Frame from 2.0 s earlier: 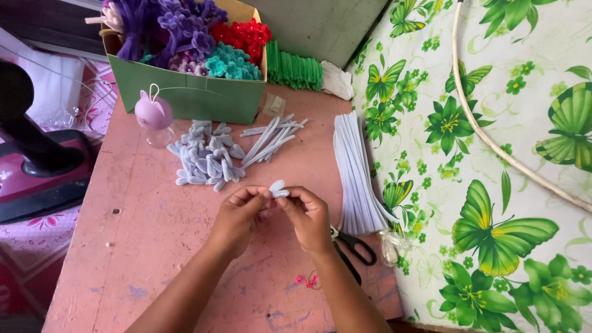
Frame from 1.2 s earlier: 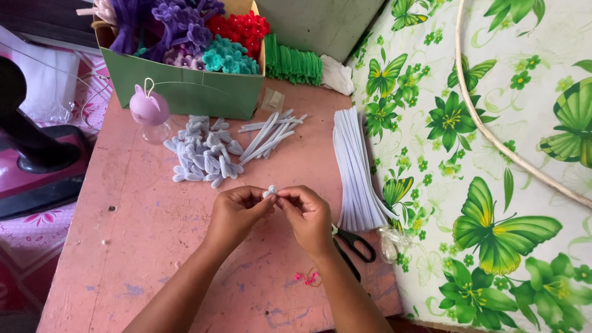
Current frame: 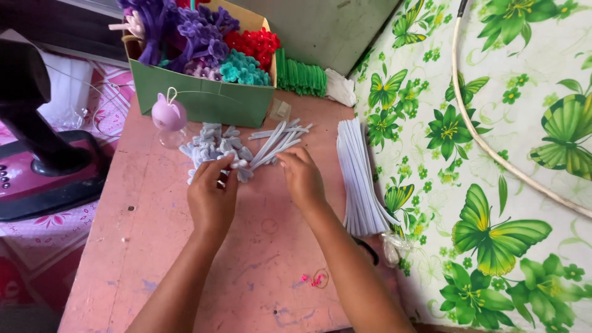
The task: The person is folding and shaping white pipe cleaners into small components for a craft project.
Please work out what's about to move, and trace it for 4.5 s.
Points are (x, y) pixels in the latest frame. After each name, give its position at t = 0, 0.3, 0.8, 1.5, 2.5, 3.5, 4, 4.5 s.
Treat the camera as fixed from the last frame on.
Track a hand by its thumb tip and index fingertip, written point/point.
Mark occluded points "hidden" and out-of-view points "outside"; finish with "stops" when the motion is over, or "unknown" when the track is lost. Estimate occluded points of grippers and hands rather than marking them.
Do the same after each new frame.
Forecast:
white pipe cleaner: hidden (264, 157) (265, 180) (260, 181) (274, 178) (275, 190) (274, 194) (268, 182)
left hand: (232, 171)/(230, 158) (232, 174)/(225, 151) (256, 174)/(257, 171) (234, 164)/(237, 160) (233, 165)/(230, 161) (275, 184)/(271, 180) (271, 183)/(270, 182) (250, 172)/(251, 174)
right hand: (284, 163)/(277, 155) (285, 152)/(284, 151) (277, 188)/(272, 185) (286, 197)/(282, 195) (300, 192)/(299, 179) (279, 191)/(274, 181) (277, 193)/(272, 184) (276, 191)/(280, 179)

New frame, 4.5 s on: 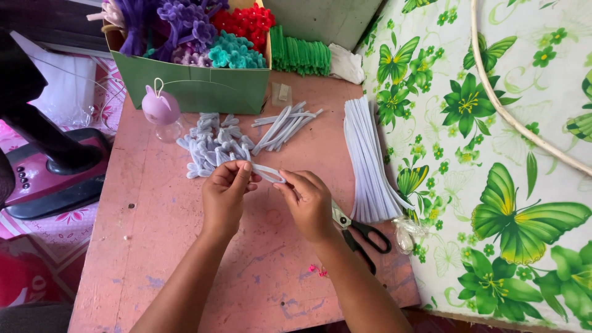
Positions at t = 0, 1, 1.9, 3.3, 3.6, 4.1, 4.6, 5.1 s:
white pipe cleaner: (266, 173) (294, 181) (280, 166) (286, 175) (288, 175) (294, 176) stops
left hand: (247, 164)/(249, 165) (296, 199)/(294, 196) (272, 179)/(274, 181) (268, 179)/(269, 182) (270, 186)/(274, 192) (280, 185)/(277, 183) (280, 184)/(278, 188) (286, 188)/(284, 189)
right hand: (275, 182)/(279, 170) (292, 173)/(298, 157) (277, 186)/(279, 181) (280, 186)/(287, 177) (281, 186)/(278, 183) (285, 185)/(285, 188) (285, 184)/(284, 179) (296, 174)/(303, 170)

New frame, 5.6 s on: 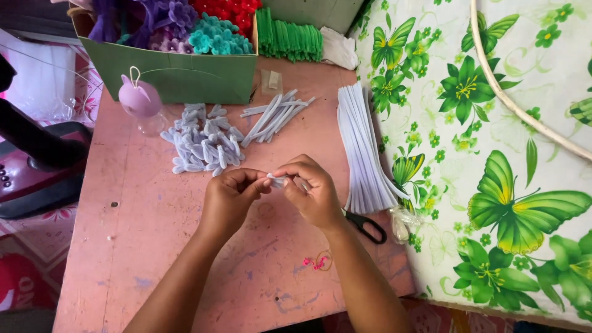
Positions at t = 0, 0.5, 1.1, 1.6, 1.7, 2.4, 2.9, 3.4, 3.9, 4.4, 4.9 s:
white pipe cleaner: (276, 180) (271, 189) (271, 181) (269, 183) (272, 183) (268, 180) (270, 166) (265, 170) (254, 169) (251, 167) (225, 148)
left hand: (270, 181)/(269, 180) (263, 181)/(265, 186) (264, 181)/(265, 180) (264, 180)/(267, 183) (266, 180)/(269, 182) (261, 175)/(261, 180) (264, 173)/(261, 173) (266, 173)/(266, 177) (255, 168)/(255, 171) (254, 167)/(255, 172) (225, 163)/(216, 149)
right hand: (282, 181)/(274, 175) (273, 182)/(269, 178) (275, 179)/(274, 162) (272, 180)/(267, 185) (274, 181)/(271, 184) (272, 179)/(271, 173) (265, 174)/(266, 171) (270, 175)/(272, 172) (261, 182)/(263, 171) (265, 174)/(262, 172) (255, 137)/(252, 134)

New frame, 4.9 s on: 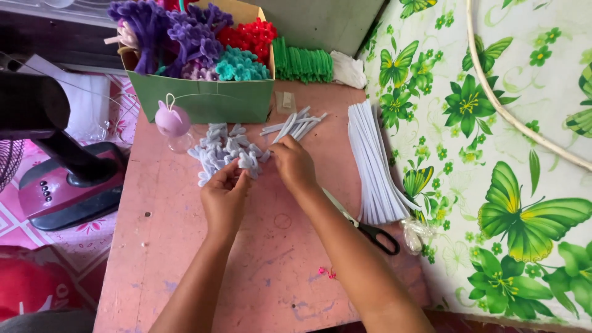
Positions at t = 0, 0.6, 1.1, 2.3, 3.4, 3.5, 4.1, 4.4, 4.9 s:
white pipe cleaner: (282, 137) (302, 166) (289, 172) (290, 186) (279, 180) (279, 180) (276, 178) (276, 181) (300, 182)
left hand: (246, 175)/(238, 163) (297, 194)/(297, 183) (257, 173)/(261, 164) (282, 186)/(281, 181) (259, 171)/(261, 173) (259, 171)/(261, 173) (257, 173)/(260, 176) (257, 171)/(257, 174) (295, 201)/(293, 200)
right hand: (273, 152)/(270, 149) (338, 172)/(338, 167) (322, 169)/(321, 168) (292, 184)/(290, 178) (283, 193)/(285, 175) (283, 192)/(285, 174) (288, 183)/(290, 177) (293, 184)/(300, 162) (300, 178)/(309, 166)

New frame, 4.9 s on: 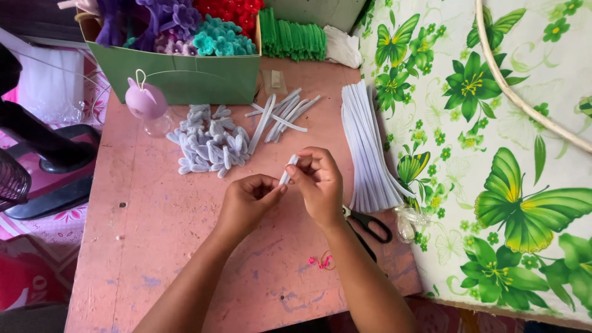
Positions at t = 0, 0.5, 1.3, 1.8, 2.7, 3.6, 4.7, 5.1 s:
white pipe cleaner: (289, 171) (292, 169) (285, 170) (282, 170) (288, 169) (289, 169) (284, 185) (277, 196)
left hand: (284, 191)/(282, 189) (282, 191)/(280, 190) (273, 179)/(270, 182) (266, 182)/(267, 188) (270, 180)/(272, 185) (278, 181)/(274, 183) (281, 185)/(277, 183) (266, 186)/(267, 192)
right hand: (289, 166)/(298, 153) (297, 161)/(308, 152) (274, 185)/(281, 178) (280, 179)/(273, 183) (280, 182)/(275, 179) (279, 182)/(280, 177) (292, 182)/(283, 177) (279, 185)/(278, 187)

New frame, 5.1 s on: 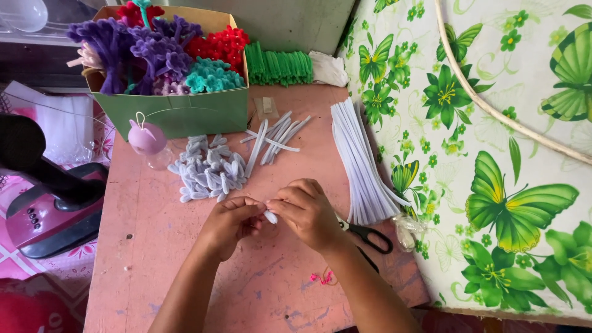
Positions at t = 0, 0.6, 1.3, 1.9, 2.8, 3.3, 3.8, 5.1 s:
white pipe cleaner: (270, 216) (267, 210) (271, 202) (269, 195) (264, 194) (255, 194) (259, 189) hidden
white pipe cleaner: (273, 143) (273, 143) (273, 143) (273, 143) (273, 143) (273, 143) (273, 143) (338, 101)
left hand: (261, 207)/(262, 212) (261, 205)/(262, 207) (270, 205)/(271, 198) (260, 195)/(260, 197) (266, 197)/(264, 197) (258, 194)/(260, 201) (270, 198)/(268, 193) (256, 195)/(248, 184)
right hand: (270, 206)/(269, 207) (270, 209)/(264, 200) (274, 204)/(273, 199) (275, 198)/(274, 182) (270, 199)/(270, 190) (266, 201)/(265, 194) (274, 195)/(271, 193) (369, 122)/(367, 112)

